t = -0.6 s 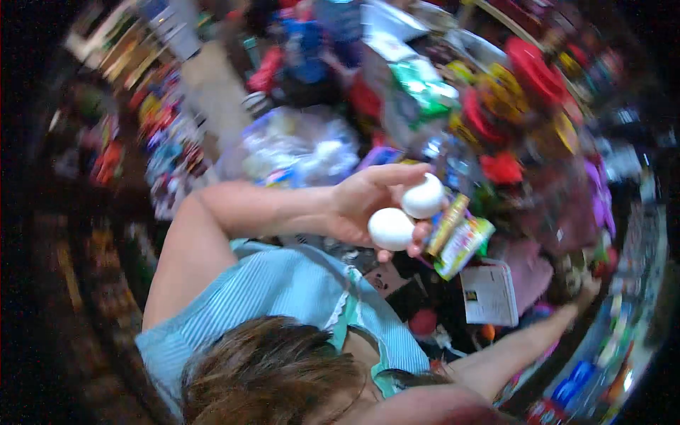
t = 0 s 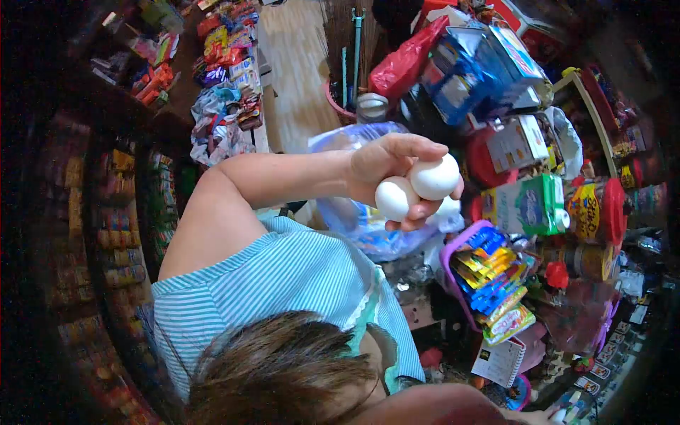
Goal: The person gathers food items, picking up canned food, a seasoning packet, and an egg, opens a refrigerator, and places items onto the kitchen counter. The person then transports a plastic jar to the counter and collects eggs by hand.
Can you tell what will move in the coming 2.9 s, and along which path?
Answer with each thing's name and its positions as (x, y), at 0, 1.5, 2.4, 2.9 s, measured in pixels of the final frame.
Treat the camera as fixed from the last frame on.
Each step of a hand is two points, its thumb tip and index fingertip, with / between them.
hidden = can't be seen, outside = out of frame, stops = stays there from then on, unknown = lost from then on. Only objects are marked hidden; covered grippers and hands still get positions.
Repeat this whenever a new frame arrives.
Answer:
pair of white eggs: (415, 187) outside outside outside
single white egg: (559, 415) outside outside outside
left hand: (441, 140)/(460, 198) outside outside outside
right hand: (570, 366)/(574, 365) outside outside outside

